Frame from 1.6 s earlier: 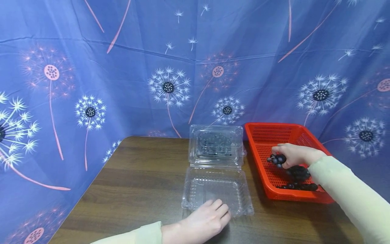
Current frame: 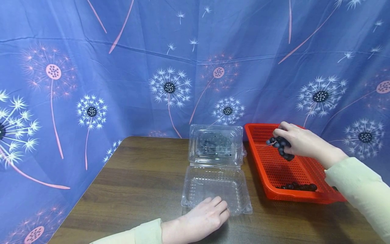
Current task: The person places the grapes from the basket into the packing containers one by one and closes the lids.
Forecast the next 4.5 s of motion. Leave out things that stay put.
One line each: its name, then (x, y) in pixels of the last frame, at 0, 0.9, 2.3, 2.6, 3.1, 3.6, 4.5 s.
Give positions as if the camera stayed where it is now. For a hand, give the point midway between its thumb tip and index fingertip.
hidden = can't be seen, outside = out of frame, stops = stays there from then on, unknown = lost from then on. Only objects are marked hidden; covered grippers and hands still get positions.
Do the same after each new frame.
blue-black grape bunch: (281, 146) (274, 140) (252, 142) (244, 144) (235, 154) (228, 164) (215, 173)
right hand: (286, 145) (281, 137) (260, 136) (252, 140) (241, 150) (235, 160) (221, 172)

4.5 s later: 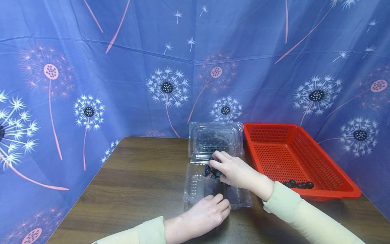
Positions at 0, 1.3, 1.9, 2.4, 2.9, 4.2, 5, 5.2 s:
blue-black grape bunch: (213, 173) (205, 186) (203, 192) (204, 192) (203, 191) (209, 184) stops
left hand: (231, 212) (209, 205) (195, 205) stops
right hand: (219, 171) (207, 187) (204, 190) (203, 191) (205, 194) (237, 172) (263, 162) (267, 162)

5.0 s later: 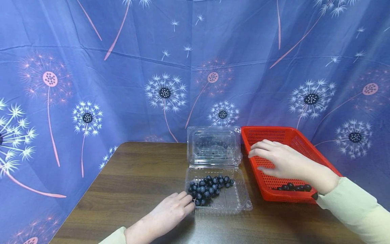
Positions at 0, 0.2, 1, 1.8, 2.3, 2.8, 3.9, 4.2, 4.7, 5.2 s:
glossy black grape bunch: (295, 188) (295, 188) (295, 188) (295, 188) (295, 188) (295, 188) (283, 181) (281, 180) (277, 179) (276, 173)
right hand: (260, 164) (264, 164) (280, 164) (295, 178) (295, 185) (291, 187) (286, 185) (288, 184) (290, 181) (294, 176)

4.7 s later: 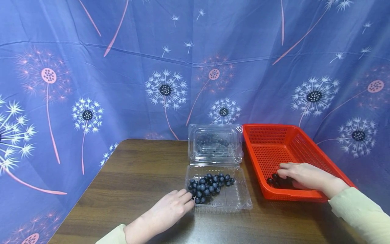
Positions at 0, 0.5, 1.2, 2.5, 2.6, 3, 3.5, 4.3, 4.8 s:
glossy black grape bunch: (282, 181) (283, 176) (284, 168) (275, 158) (273, 157) (266, 156) (256, 157) (242, 166) (235, 172)
right hand: (292, 180) (296, 175) (296, 166) (288, 153) (287, 152) (280, 150) (271, 151) (254, 161) (247, 168)

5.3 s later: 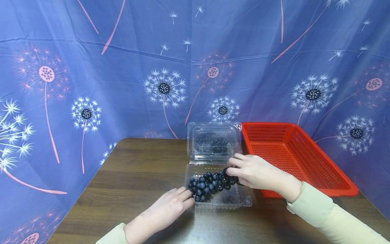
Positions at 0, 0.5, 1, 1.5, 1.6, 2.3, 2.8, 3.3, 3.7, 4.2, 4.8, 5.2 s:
glossy black grape bunch: (229, 180) (225, 188) (224, 194) (224, 195) (224, 196) (224, 196) (225, 196) (228, 192) stops
right hand: (240, 175) (236, 183) (234, 187) (232, 189) (231, 190) (229, 192) (230, 191) (233, 178) (235, 163) (239, 145) (237, 133) (237, 129)

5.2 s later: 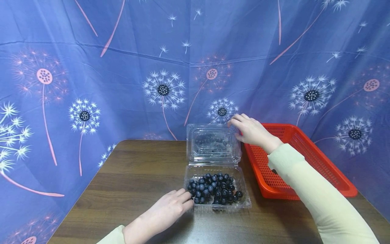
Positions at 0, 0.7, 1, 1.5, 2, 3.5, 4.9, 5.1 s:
clear plastic clamshell container: (215, 167) (215, 168) (215, 168) (215, 168) (215, 169) (215, 175) (216, 182) (216, 182)
left hand: (192, 208) (192, 208) (192, 208) (192, 208) (192, 208) (188, 205) (183, 193) (183, 192)
right hand: (236, 131) (231, 128) (231, 128) (232, 130) (235, 130) (242, 150) (243, 178) (243, 182)

